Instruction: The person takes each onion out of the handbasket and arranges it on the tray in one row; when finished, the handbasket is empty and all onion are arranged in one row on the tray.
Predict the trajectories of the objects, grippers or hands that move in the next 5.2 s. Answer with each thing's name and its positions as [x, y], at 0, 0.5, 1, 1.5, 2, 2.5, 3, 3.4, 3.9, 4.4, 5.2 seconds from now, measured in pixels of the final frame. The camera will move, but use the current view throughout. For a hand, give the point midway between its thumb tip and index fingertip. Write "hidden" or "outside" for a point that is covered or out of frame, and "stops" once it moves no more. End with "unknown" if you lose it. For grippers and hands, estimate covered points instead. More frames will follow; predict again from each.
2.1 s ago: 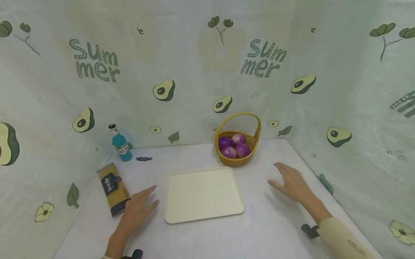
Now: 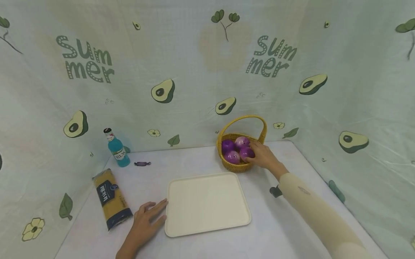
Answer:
purple onion: [247, 154] [245, 153] [245, 153] [246, 152] [247, 149] [248, 150] [247, 154] [243, 158] [234, 163] [225, 166] [212, 171]
right hand: [249, 152] [248, 152] [247, 153] [248, 151] [249, 149] [250, 150] [249, 156] [243, 161] [234, 166] [224, 169] [212, 175]

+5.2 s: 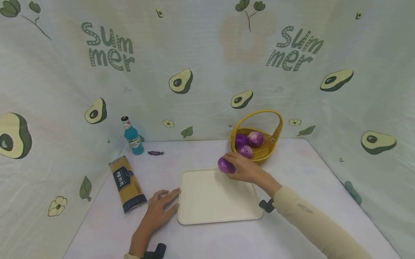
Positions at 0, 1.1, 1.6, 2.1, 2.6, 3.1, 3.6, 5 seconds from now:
purple onion: [227, 165] [208, 169] [200, 170] [195, 171] [189, 172] stops
right hand: [226, 169] [207, 174] [198, 174] [193, 175] [187, 176] [185, 176] [184, 174] [209, 166]

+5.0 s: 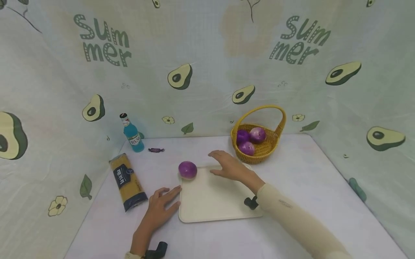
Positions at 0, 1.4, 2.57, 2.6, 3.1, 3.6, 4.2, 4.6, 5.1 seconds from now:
right hand: [210, 164] [247, 152] [252, 146] [252, 146] unknown

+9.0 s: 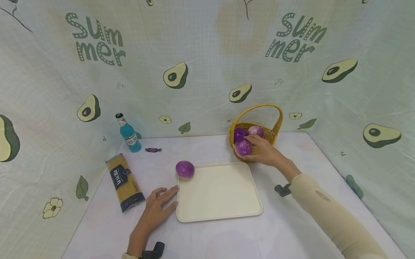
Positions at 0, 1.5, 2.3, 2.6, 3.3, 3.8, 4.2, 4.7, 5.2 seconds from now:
purple onion with pale streaks: [244, 147] [234, 152] [227, 157] [224, 159] [220, 162] [215, 163] [212, 165] [209, 166] [207, 167]
right hand: [246, 149] [237, 155] [229, 159] [226, 161] [221, 164] [217, 165] [213, 167] [210, 168] [208, 169]

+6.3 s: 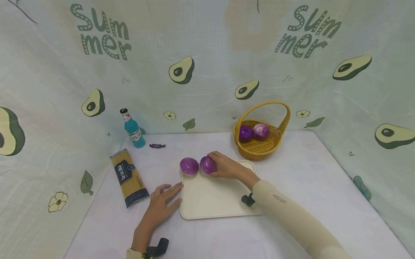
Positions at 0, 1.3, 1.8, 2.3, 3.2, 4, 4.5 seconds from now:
right hand: [209, 167] [246, 146] [254, 142] [254, 137] [248, 132] stops

